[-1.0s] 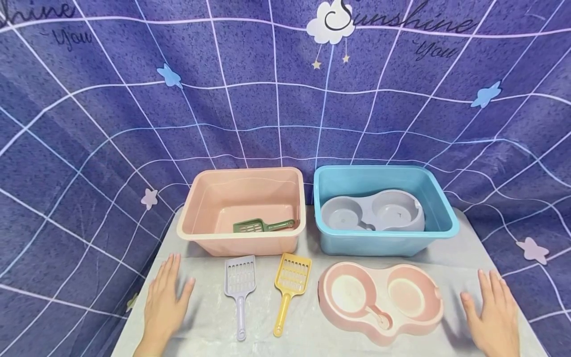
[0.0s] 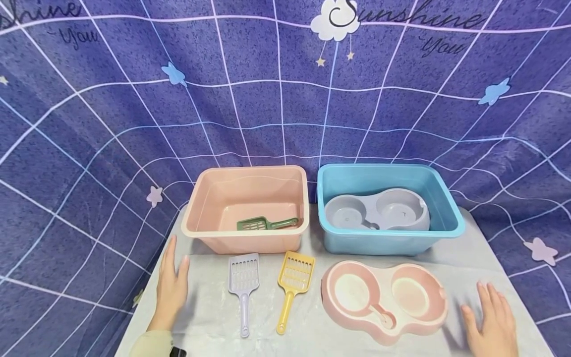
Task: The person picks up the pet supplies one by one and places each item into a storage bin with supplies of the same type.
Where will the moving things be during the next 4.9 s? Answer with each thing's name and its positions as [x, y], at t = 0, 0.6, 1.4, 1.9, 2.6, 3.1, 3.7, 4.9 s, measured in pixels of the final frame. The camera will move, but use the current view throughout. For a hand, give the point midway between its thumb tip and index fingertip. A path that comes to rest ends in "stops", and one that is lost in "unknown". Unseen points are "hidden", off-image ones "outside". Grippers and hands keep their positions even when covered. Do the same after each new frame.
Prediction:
left hand: [174, 245] [175, 232] [182, 220] [186, 215] stops
right hand: [468, 293] [467, 297] [462, 299] [454, 301] [447, 299] [424, 302] [400, 303] [349, 307]

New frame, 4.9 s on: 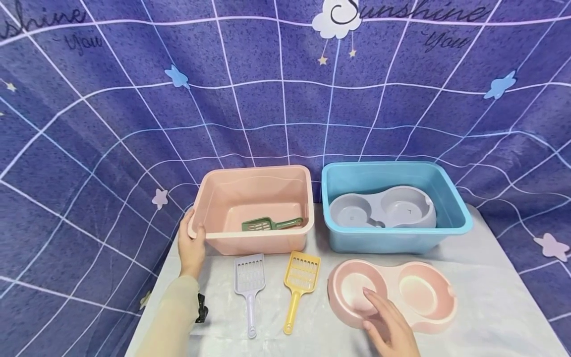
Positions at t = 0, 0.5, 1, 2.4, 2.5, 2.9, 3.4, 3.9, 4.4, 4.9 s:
right hand: [356, 306] [332, 310] [316, 305] [294, 312] [292, 314] [290, 313] [290, 306] stops

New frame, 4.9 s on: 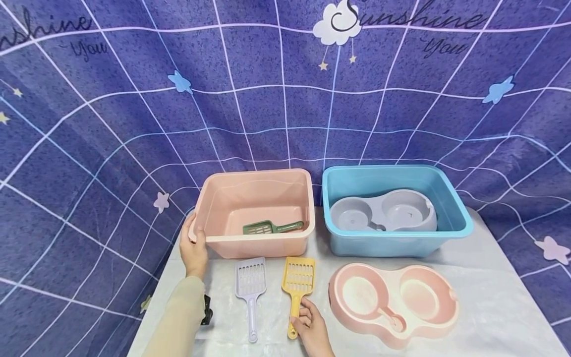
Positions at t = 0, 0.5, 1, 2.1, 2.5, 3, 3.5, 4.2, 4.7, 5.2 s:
yellow litter scoop: [298, 286] [299, 288] [297, 287] [301, 285] [304, 283] [312, 277] [310, 274] [307, 266] [307, 258] [304, 251]
right hand: [290, 309] [292, 313] [291, 315] [298, 316] [300, 315] [307, 311] [304, 306] [302, 298] [302, 291] [299, 284]

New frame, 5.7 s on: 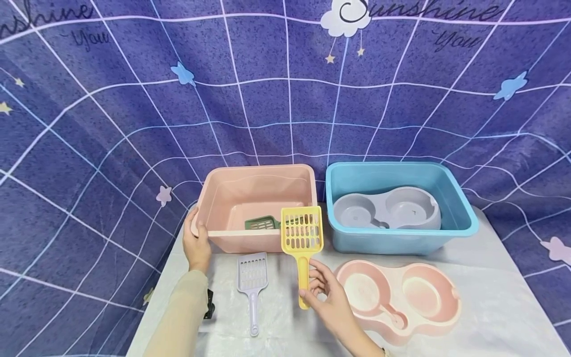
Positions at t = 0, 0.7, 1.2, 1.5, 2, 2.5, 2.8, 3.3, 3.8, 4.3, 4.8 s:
yellow litter scoop: [302, 243] [300, 235] [300, 225] [298, 223] [294, 217] [293, 212] [293, 209] [295, 202] [293, 196] stops
right hand: [297, 275] [295, 264] [295, 255] [294, 252] [290, 247] [288, 242] [289, 237] [289, 230] [287, 225] [286, 221] [285, 218]

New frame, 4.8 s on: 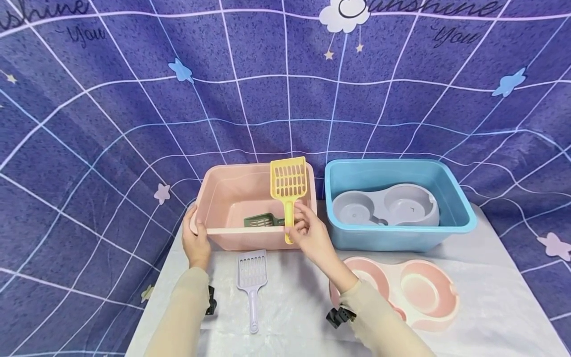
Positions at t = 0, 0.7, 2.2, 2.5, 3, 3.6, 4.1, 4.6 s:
yellow litter scoop: [289, 190] [286, 183] [281, 180] [280, 183] [280, 183] [268, 216] stops
right hand: [284, 216] [286, 206] [286, 199] [286, 201] [286, 201] [287, 202] [286, 202] [283, 207]

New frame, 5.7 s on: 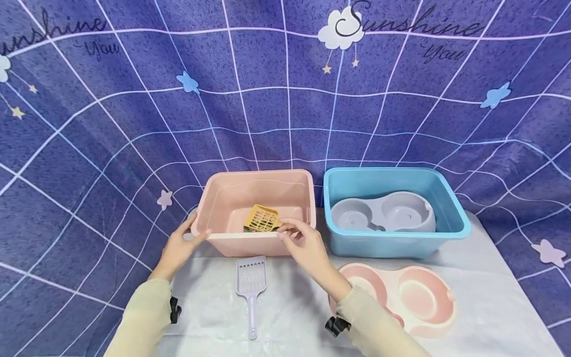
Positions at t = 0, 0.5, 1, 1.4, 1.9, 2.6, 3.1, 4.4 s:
right hand: [273, 228] [270, 248] [264, 264] [260, 276] [252, 293] [252, 302] [250, 307] [244, 312]

